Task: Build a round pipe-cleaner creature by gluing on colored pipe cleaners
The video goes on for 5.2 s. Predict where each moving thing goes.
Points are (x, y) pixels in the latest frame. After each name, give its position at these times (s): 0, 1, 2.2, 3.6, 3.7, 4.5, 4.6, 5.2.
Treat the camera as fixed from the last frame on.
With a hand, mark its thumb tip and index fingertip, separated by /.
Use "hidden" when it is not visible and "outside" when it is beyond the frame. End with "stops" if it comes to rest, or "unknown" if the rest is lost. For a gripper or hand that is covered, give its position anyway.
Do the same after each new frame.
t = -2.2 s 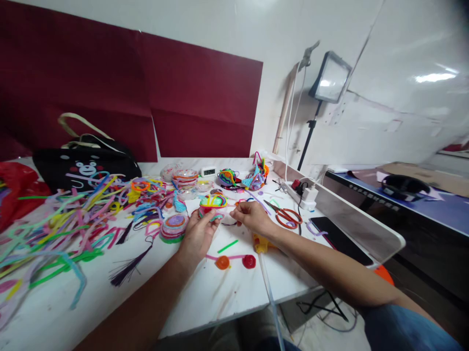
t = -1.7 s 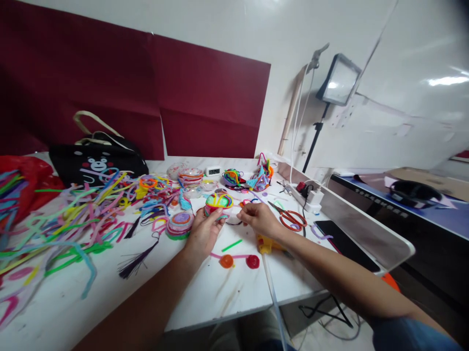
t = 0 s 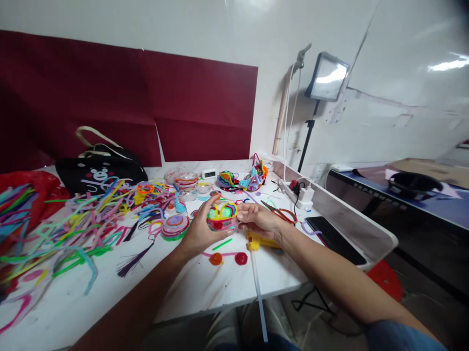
round multicolored pipe-cleaner creature: (222, 214) (216, 219) (213, 229) stops
dark blue pipe cleaner: hidden hidden hidden (211, 221) (229, 242) (234, 310) (233, 311) (233, 292)
lilac pipe cleaner: hidden hidden hidden hidden hidden (231, 329) (229, 329) (225, 337)
left hand: (231, 230)/(220, 196) (223, 226)/(212, 214) (139, 209)/(137, 209) (213, 233)/(210, 236) (228, 255)/(226, 259) (234, 275)/(227, 286) (233, 279)/(222, 293) (238, 293)/(231, 306)
right hand: (234, 218)/(235, 213) (272, 257)/(266, 243) (274, 260)/(268, 251) (254, 251)/(249, 238) (240, 253)/(236, 235) (233, 290)/(234, 293) (234, 295)/(233, 298) (240, 302)/(240, 306)

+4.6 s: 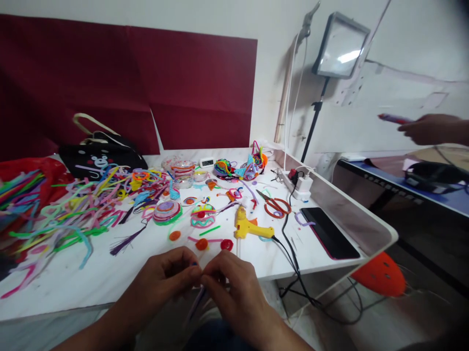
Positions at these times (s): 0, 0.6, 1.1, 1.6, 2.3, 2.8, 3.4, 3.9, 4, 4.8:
dark blue pipe cleaner: (199, 295) (202, 278) (232, 264) outside (257, 253) (254, 252) stops
lilac pipe cleaner: (192, 312) (186, 320) (194, 275) (72, 304) hidden hidden hidden hidden hidden hidden
bright blue pipe cleaner: hidden hidden hidden hidden hidden hidden (175, 176) (156, 159) (152, 158) (158, 173)
left hand: (203, 265)/(194, 278) (204, 279)/(199, 291) (182, 244)/(180, 256) (74, 267)/(49, 281) (140, 206)/(146, 211) (169, 175)/(170, 178) (173, 174)/(176, 178) (160, 162)/(162, 166) (155, 159)/(156, 163) (148, 190)/(148, 195)
right hand: (202, 281)/(202, 284) (207, 288)/(208, 291) (255, 240)/(254, 247) (271, 299)/(268, 301) (257, 243)/(264, 244) (255, 241)/(265, 243) (252, 240)/(262, 241) (252, 241)/(261, 242) (252, 242)/(261, 242) (256, 242)/(260, 241)

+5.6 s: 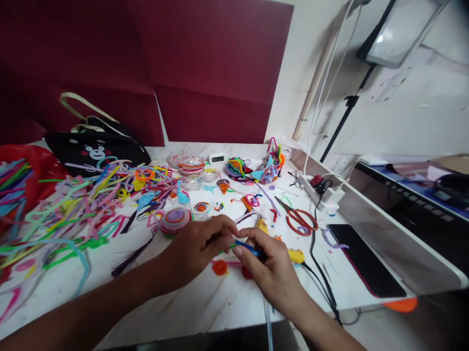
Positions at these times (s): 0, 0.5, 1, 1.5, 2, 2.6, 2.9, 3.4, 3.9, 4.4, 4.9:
dark blue pipe cleaner: (256, 253) (289, 305) hidden hidden hidden hidden hidden hidden hidden hidden hidden
bright blue pipe cleaner: (243, 245) (253, 244) (228, 233) (233, 226) (235, 225) (234, 226) (236, 225) (235, 227) (234, 226) (229, 226) (234, 226)
left hand: (232, 237)/(235, 237) (236, 240)/(242, 245) (215, 233)/(216, 233) (221, 228)/(225, 230) (222, 229)/(229, 227) (217, 234)/(228, 227) (221, 237)/(234, 232) (222, 237)/(231, 227) (225, 235)/(229, 228) (222, 237)/(223, 230) (220, 233)/(225, 221)
right hand: (235, 246)/(232, 240) (264, 249)/(261, 251) (242, 237)/(242, 242) (244, 233)/(245, 240) (250, 239)/(244, 244) (250, 243)/(245, 246) (248, 240)/(246, 248) (249, 246)/(243, 249) (249, 244)/(243, 246) (241, 242)/(239, 248) (240, 234)/(242, 243)

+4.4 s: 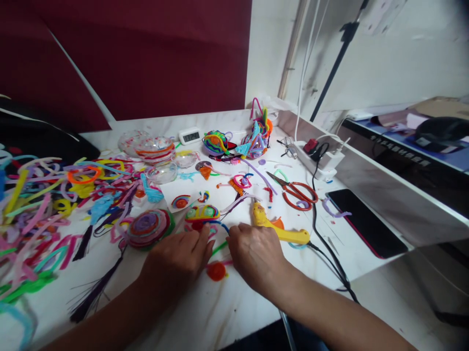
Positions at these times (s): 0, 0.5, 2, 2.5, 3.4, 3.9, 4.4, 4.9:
dark blue pipe cleaner: hidden hidden (214, 251) (233, 255) (196, 275) (178, 298) stops
bright blue pipe cleaner: (219, 223) (224, 224) hidden hidden (260, 207) (216, 252) (217, 245) (215, 239)
left hand: (211, 240)/(211, 231) (208, 237)/(211, 222) (221, 249)/(213, 261) (219, 258)/(221, 266) (185, 273)/(192, 273) (207, 250)/(213, 247) (196, 253)/(204, 253) (196, 244)/(205, 231)
right hand: (236, 238)/(235, 244) (233, 232)/(238, 240) (249, 247)/(242, 230) (263, 240)/(255, 239) (273, 220)/(270, 224) (227, 254)/(226, 260) (240, 244)/(235, 251) (240, 243)/(238, 252)

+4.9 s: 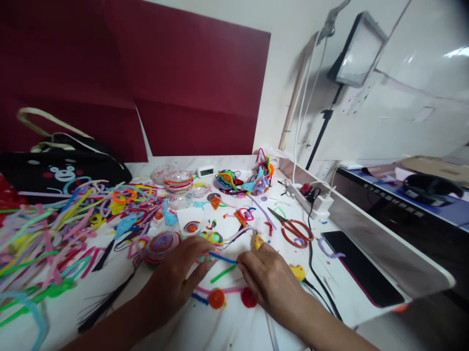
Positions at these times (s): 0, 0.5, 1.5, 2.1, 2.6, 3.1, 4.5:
round multicolored pipe-cleaner creature: (210, 242) (208, 244) (210, 234) (217, 234) (220, 238) (222, 238) (224, 247)
bright blue pipe cleaner: (224, 258) (239, 256) (244, 243) (234, 253) (234, 249) (233, 248) (232, 253)
left hand: (208, 260)/(216, 250) (211, 255)/(209, 226) (218, 247)/(206, 208) (222, 251)/(214, 206) (226, 255)/(217, 207) (232, 258)/(217, 209) (218, 243)/(218, 223)
right hand: (243, 264)/(241, 274) (258, 267)/(252, 273) (255, 255)/(250, 264) (241, 258)/(243, 270) (239, 253)/(243, 261) (238, 250)/(242, 259) (244, 256)/(252, 243)

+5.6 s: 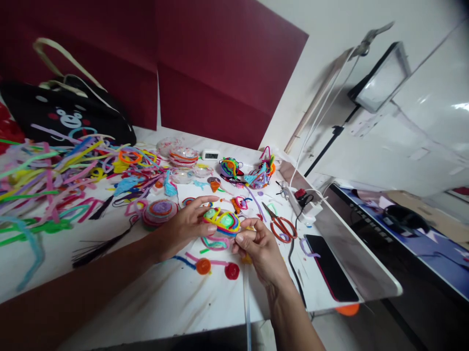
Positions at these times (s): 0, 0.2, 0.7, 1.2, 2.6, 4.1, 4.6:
right hand: (236, 234)/(243, 228) (237, 235)/(245, 228) (238, 235)/(244, 227) (241, 237)/(245, 227) (240, 238)/(245, 227) (238, 242)/(246, 229) (237, 247)/(250, 231)

